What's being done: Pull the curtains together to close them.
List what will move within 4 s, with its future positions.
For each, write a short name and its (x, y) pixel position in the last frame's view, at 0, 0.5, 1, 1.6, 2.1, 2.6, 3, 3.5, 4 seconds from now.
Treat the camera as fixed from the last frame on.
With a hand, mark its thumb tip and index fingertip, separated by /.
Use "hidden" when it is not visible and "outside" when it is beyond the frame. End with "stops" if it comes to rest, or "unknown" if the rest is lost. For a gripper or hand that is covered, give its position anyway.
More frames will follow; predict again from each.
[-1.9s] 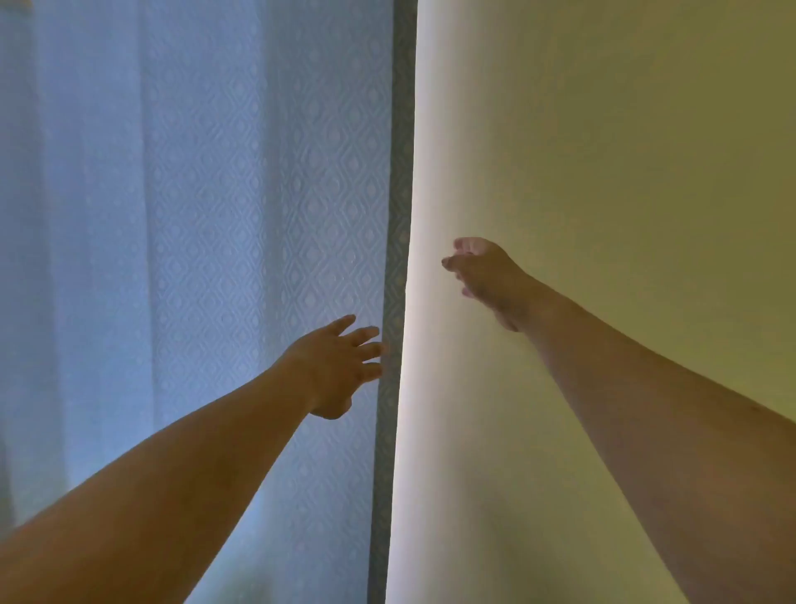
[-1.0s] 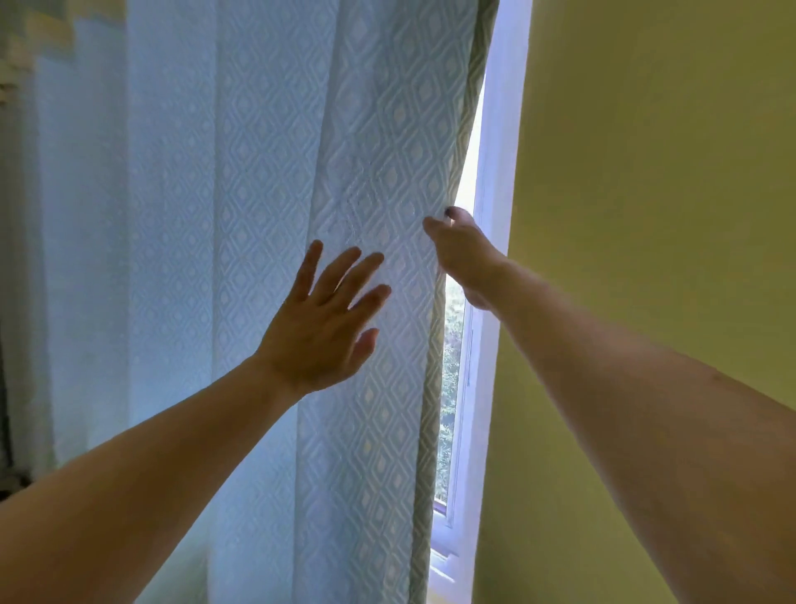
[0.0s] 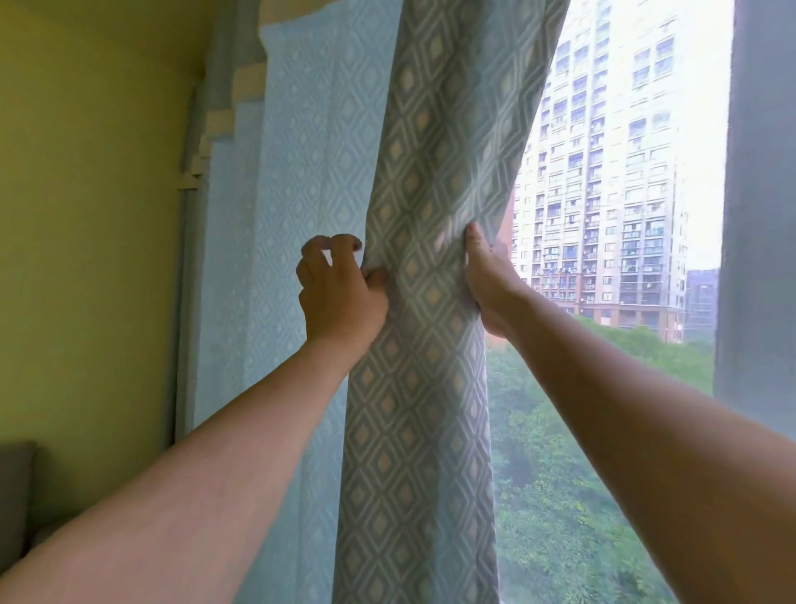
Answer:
blue diamond-patterned curtain: (379, 299) (327, 285) (315, 276) (289, 280) (262, 273) (246, 275) (244, 273) (238, 274) (227, 272)
left hand: (375, 271)/(358, 248) (315, 247)/(303, 245) (292, 248)/(263, 235) (256, 245)/(245, 252) (231, 243)/(221, 246) (220, 248)/(199, 249) (220, 253)/(208, 254) (213, 255)/(195, 254) (204, 254)/(198, 253)
right hand: (468, 221)/(472, 237) (376, 227)/(373, 248) (347, 236)/(355, 248) (312, 242)/(311, 251) (280, 243)/(278, 244) (264, 247)/(263, 250) (263, 251)/(262, 252) (254, 251)/(257, 252) (242, 251)/(246, 252)

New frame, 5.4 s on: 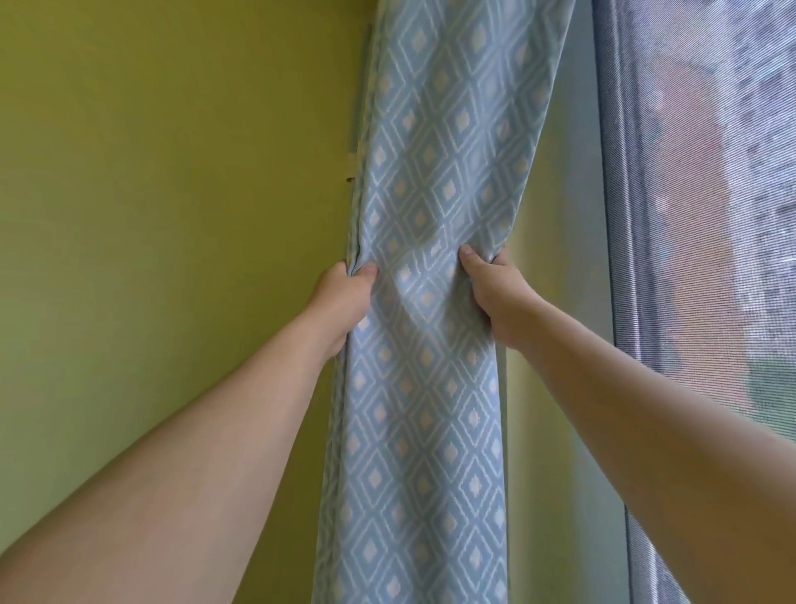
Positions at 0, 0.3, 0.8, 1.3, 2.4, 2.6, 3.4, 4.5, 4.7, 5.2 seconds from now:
blue diamond-patterned curtain: (423, 299) (413, 301) (402, 291) (395, 250) (380, 267) (377, 273) (373, 290) (372, 312) (370, 317) (374, 327)
left hand: (370, 257)/(345, 259) (365, 267)/(349, 270) (363, 272)/(361, 209) (379, 206)/(374, 161) (356, 245)/(364, 213) (356, 250)/(362, 222) (354, 279)/(363, 264) (351, 295)/(360, 276) (351, 305)/(357, 287) (360, 327)/(360, 301)
right hand: (463, 242)/(464, 243) (449, 255)/(453, 254) (433, 269)/(444, 255) (435, 224)/(442, 221) (418, 234)/(409, 244) (413, 241)/(406, 249) (396, 292)/(397, 289) (393, 305)/(394, 313) (392, 311)/(390, 319) (392, 319)/(397, 317)

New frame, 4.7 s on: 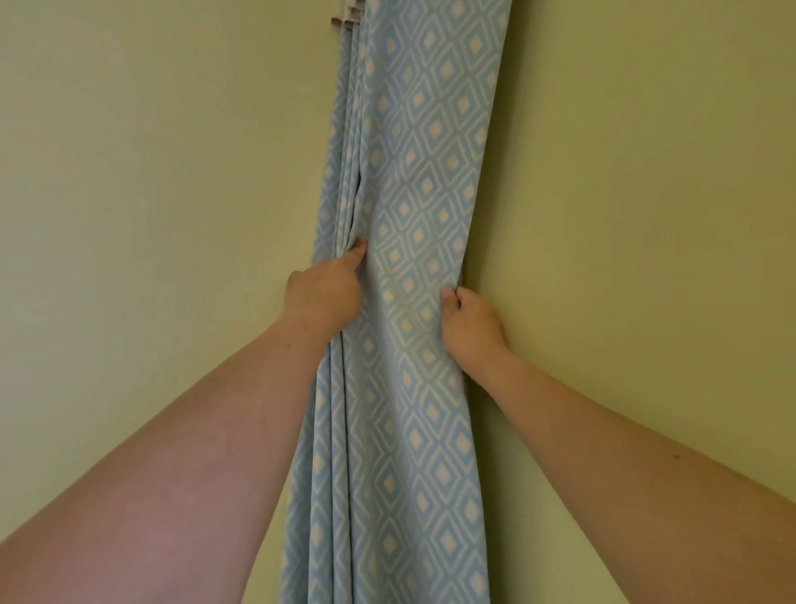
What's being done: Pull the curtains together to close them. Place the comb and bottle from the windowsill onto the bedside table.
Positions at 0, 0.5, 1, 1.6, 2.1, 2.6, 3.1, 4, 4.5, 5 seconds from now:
blue diamond-patterned curtain: (396, 299) (402, 321) (422, 326) outside stops
left hand: (347, 273)/(362, 234) (378, 319)/(378, 256) (413, 295)/(400, 260) outside unknown
right hand: (447, 286)/(438, 307) (481, 297)/(478, 294) (547, 291)/(534, 254) unknown

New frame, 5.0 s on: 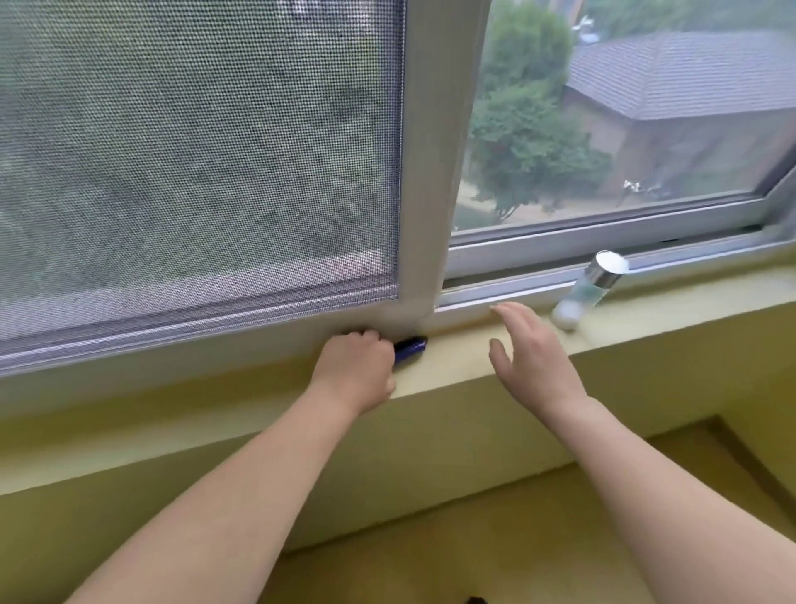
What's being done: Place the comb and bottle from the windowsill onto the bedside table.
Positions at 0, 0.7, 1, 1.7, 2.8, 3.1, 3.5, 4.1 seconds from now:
blue folding comb: (400, 351) (475, 316) (441, 328) (67, 580) outside outside outside outside
clear bottle with silver cap: (590, 289) (595, 285) (562, 283) (128, 503) outside outside outside outside
left hand: (385, 368)/(379, 360) (496, 331)/(493, 331) (463, 344)/(462, 351) outside outside outside outside outside
right hand: (499, 342)/(496, 310) (571, 291)/(597, 256) (550, 290)/(552, 277) (108, 537)/(130, 506) outside outside outside outside

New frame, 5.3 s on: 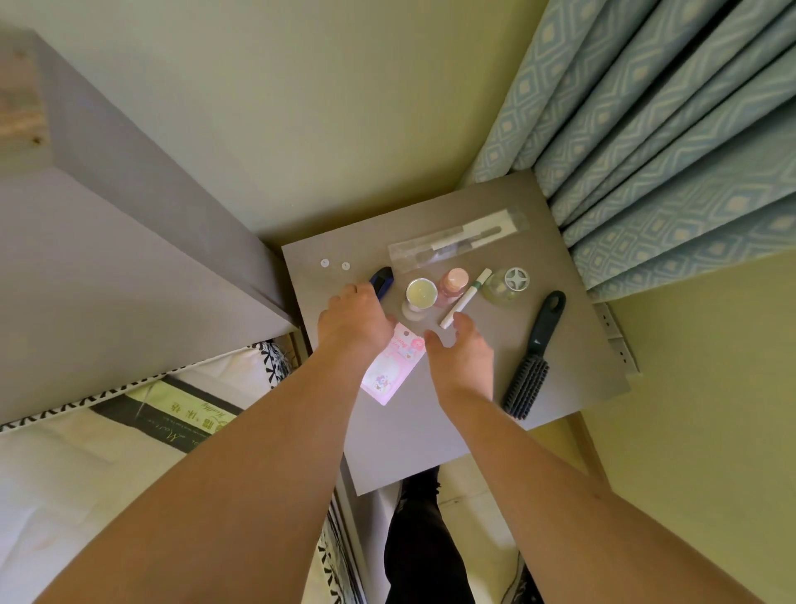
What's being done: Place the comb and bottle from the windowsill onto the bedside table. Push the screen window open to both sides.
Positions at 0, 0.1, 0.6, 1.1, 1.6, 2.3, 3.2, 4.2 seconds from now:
blue folding comb: (378, 285) (374, 289) (373, 314) (373, 314) hidden hidden hidden hidden
left hand: (394, 312)/(368, 295) (398, 322)/(370, 311) (690, 427)/(632, 395) outside unknown
right hand: (433, 329)/(449, 313) (449, 338)/(470, 317) (765, 475)/(793, 442) outside unknown

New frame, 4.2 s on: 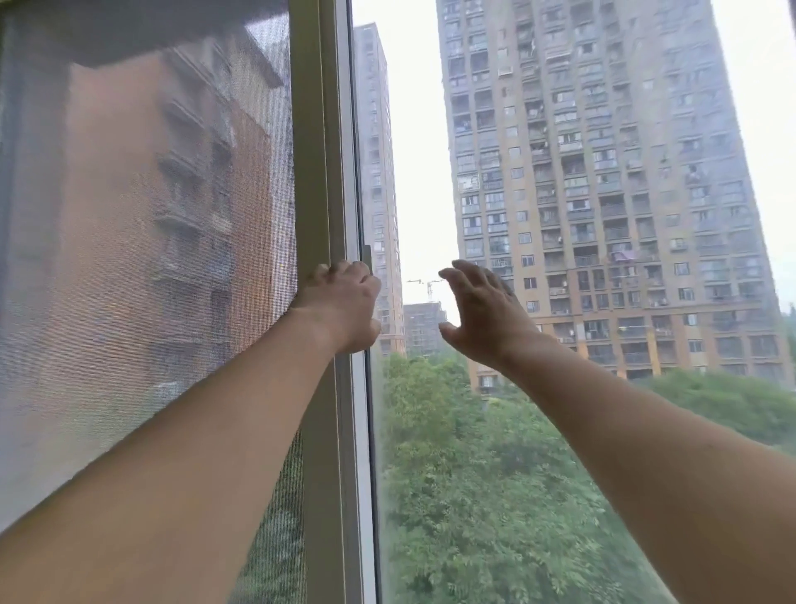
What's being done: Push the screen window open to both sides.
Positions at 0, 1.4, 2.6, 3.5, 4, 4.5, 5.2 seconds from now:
left hand: (378, 317)/(375, 282) (360, 284)/(353, 290) (461, 281)/(450, 239) (725, 300)/(717, 245) outside outside outside
right hand: (440, 325)/(441, 267) (394, 351)/(416, 261) (492, 323)/(506, 246) (763, 289)/(784, 220) outside outside outside

